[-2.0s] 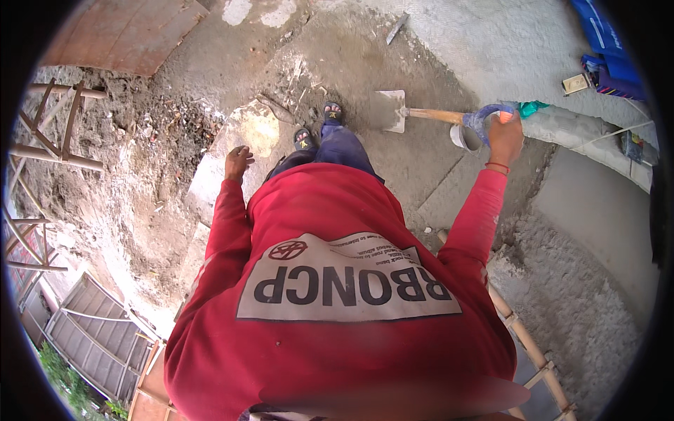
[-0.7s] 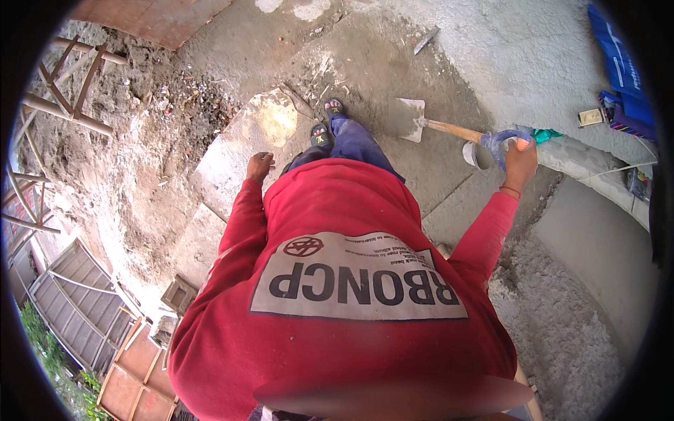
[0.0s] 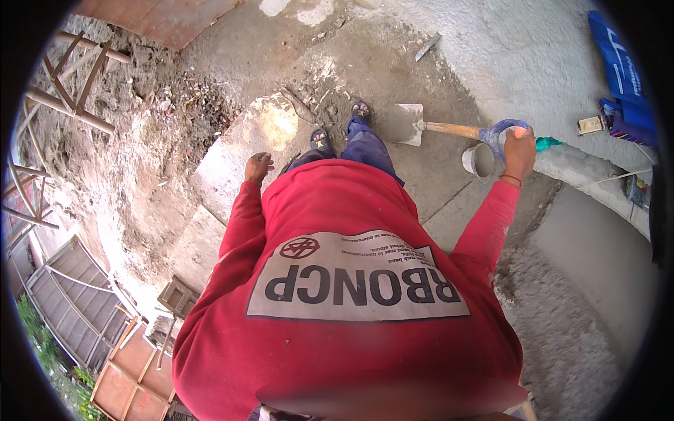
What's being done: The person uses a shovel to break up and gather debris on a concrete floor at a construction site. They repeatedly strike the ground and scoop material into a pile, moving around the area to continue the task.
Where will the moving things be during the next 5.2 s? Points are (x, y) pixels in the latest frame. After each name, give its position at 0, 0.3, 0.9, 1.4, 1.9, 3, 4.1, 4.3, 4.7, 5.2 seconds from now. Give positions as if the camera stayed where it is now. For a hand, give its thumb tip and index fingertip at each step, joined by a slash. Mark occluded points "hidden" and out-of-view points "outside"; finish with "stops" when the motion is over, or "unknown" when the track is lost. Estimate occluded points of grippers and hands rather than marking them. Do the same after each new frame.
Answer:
shovel with wooden shaft and blue handle: (453, 129) (454, 122) (465, 132) (473, 143) (466, 143) (298, 245) (282, 228) (291, 198) (273, 173) (289, 198)
left hand: (268, 153)/(268, 155) (266, 157)/(266, 159) (303, 174)/(301, 173) (309, 206)/(308, 207) (305, 217)/(303, 216) (302, 266)/(303, 263) (304, 267)/(306, 263) (295, 258)/(296, 254) (294, 252)/(295, 248) (307, 264)/(309, 261)
right hand: (509, 129)/(523, 127) (511, 114)/(524, 110) (518, 129)/(531, 124) (528, 142)/(539, 138) (507, 125)/(512, 123) (351, 254)/(342, 246) (339, 246)/(331, 242) (343, 215)/(337, 209) (307, 151)/(298, 142) (355, 213)/(345, 211)

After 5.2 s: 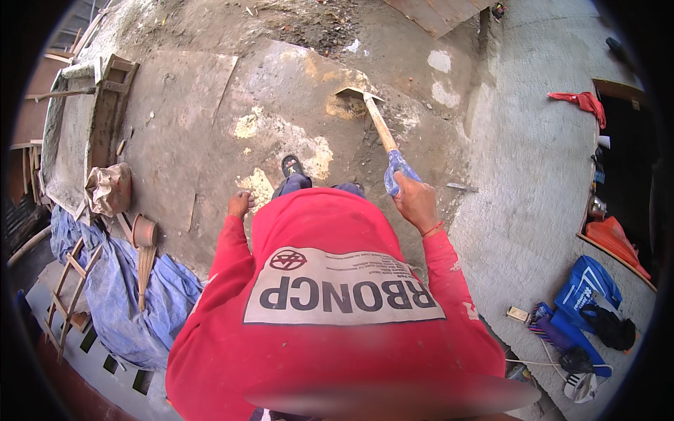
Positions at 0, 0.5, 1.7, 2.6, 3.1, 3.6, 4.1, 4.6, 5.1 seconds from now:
shovel with wooden shaft and blue handle: (381, 126) (390, 103) (404, 96) (402, 94) (382, 111) (437, 163) (457, 188) (374, 130) (220, 123)
left hand: (248, 190)/(249, 191) (253, 170)/(253, 169) (246, 181)/(248, 180) (249, 173)/(250, 173) (253, 181)/(254, 181) (274, 186)/(275, 187) (270, 182)/(270, 185) (252, 164)/(254, 163) (251, 239)/(255, 239)
right hand: (398, 188)/(399, 178) (424, 125)/(427, 114) (443, 114)/(447, 102) (437, 111)/(443, 103) (418, 167)/(416, 162) (481, 192)/(478, 184) (516, 199)/(520, 190) (462, 126)/(469, 122) (257, 103)/(261, 84)

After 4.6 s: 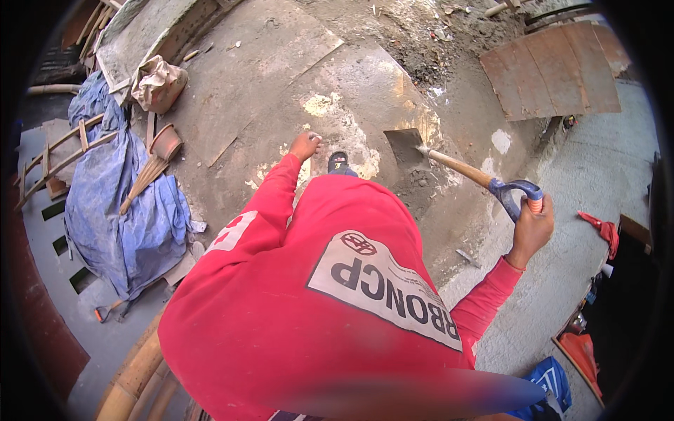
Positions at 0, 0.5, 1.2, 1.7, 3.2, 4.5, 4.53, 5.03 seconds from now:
shovel with wooden shaft and blue handle: (460, 167) (351, 81) (350, 64) (361, 114) (379, 171) (309, 298) (308, 301) (281, 291)
left hand: (319, 138)/(319, 139) (273, 205)/(275, 208) (340, 178)/(339, 178) (376, 191)/(376, 194) (394, 209)/(396, 208) (370, 232)/(373, 228) (362, 239)/(365, 234) (281, 256)/(286, 243)
right hand: (527, 198)/(532, 199) (397, 87)/(408, 75) (378, 91)/(370, 74) (386, 149)/(372, 139) (393, 175)/(377, 163) (268, 287)/(262, 276) (260, 291)/(256, 281) (233, 267)/(237, 262)

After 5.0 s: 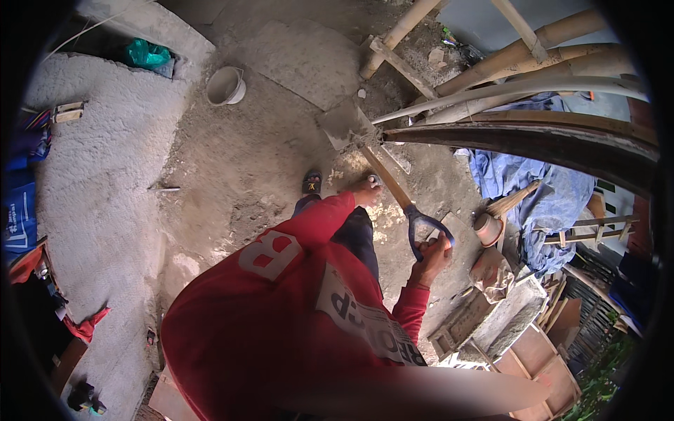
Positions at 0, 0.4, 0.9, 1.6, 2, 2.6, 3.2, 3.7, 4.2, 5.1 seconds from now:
shovel with wooden shaft and blue handle: (388, 179) (404, 168) (379, 153) (318, 94) (297, 83) (300, 106) (312, 187) (333, 240) (360, 318) (423, 387)
left hand: (383, 187)/(377, 192) (400, 165)/(394, 171) (382, 151)/(380, 158) (326, 98)/(320, 104) (293, 71)/(292, 75) (299, 91)/(297, 93) (296, 170)/(295, 163) (326, 207)/(324, 206) (377, 276)/(373, 273) (435, 379)/(434, 377)
right hand: (444, 233)/(439, 241) (462, 213)/(463, 220) (436, 205)/(436, 209) (372, 131)/(374, 132) (347, 122)/(348, 123) (367, 167)/(365, 171) (402, 250)/(400, 257) (394, 315)/(392, 316) (357, 380)/(354, 380) (363, 415)/(363, 415)

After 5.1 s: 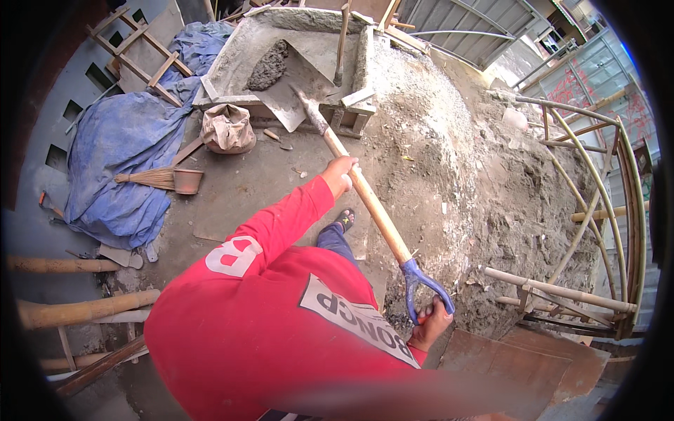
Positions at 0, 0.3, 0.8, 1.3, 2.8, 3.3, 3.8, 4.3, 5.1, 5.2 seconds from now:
shovel with wooden shaft and blue handle: (363, 189) (406, 139) (377, 111) (375, 41) (294, 185) (292, 240) (243, 260) (205, 319) outside outside
left hand: (355, 158)/(354, 160) (388, 108)/(387, 110) (372, 105)/(370, 108) (365, 47)/(370, 51) (446, 172)/(428, 171) (475, 277)/(454, 278) (422, 354)/(402, 355) outside outside outside
right hand: (437, 297)/(436, 299) (462, 225)/(463, 230) (418, 153)/(424, 150) (465, 37)/(472, 38) (299, 188)/(279, 179) (281, 248)/(264, 237) (187, 277)/(178, 261) (174, 337)/(166, 327) (159, 413)/(151, 407) (159, 418)/(151, 412)

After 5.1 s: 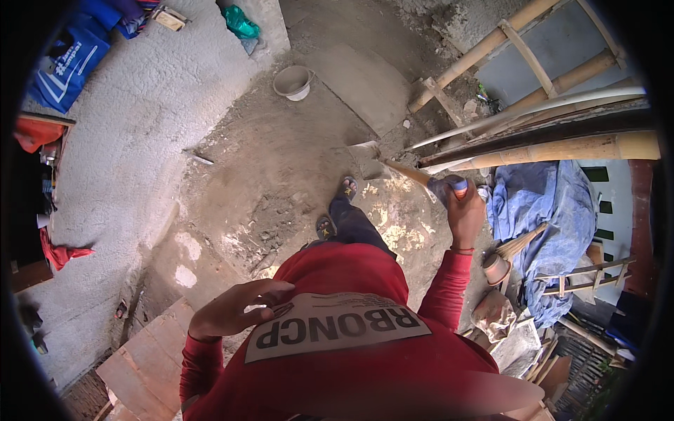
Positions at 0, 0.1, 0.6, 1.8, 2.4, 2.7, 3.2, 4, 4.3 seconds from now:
shovel with wooden shaft and blue handle: (409, 174) (408, 160) (390, 87) (387, 116) (398, 190) (388, 290) (370, 371) (384, 394) (384, 402)
small gray bucket with wire handle: (293, 83) (293, 83) (293, 83) (292, 88) (307, 80) (318, 103) (361, 164) (469, 317) (484, 360)
left hand: (276, 312)/(290, 290) (270, 296)/(283, 274) (258, 123)/(265, 117) (284, 85)/(288, 82) (302, 75)/(295, 72) (313, 81)/(304, 85) (377, 152)/(367, 151) (483, 321)/(478, 315) (508, 359)/(505, 351)
right hand: (450, 183)/(463, 181) (444, 166)/(456, 162) (403, 63)/(422, 66) (438, 90)/(427, 111) (430, 258)/(405, 268) (398, 367)/(374, 355) (375, 390)/(357, 383) outside outside

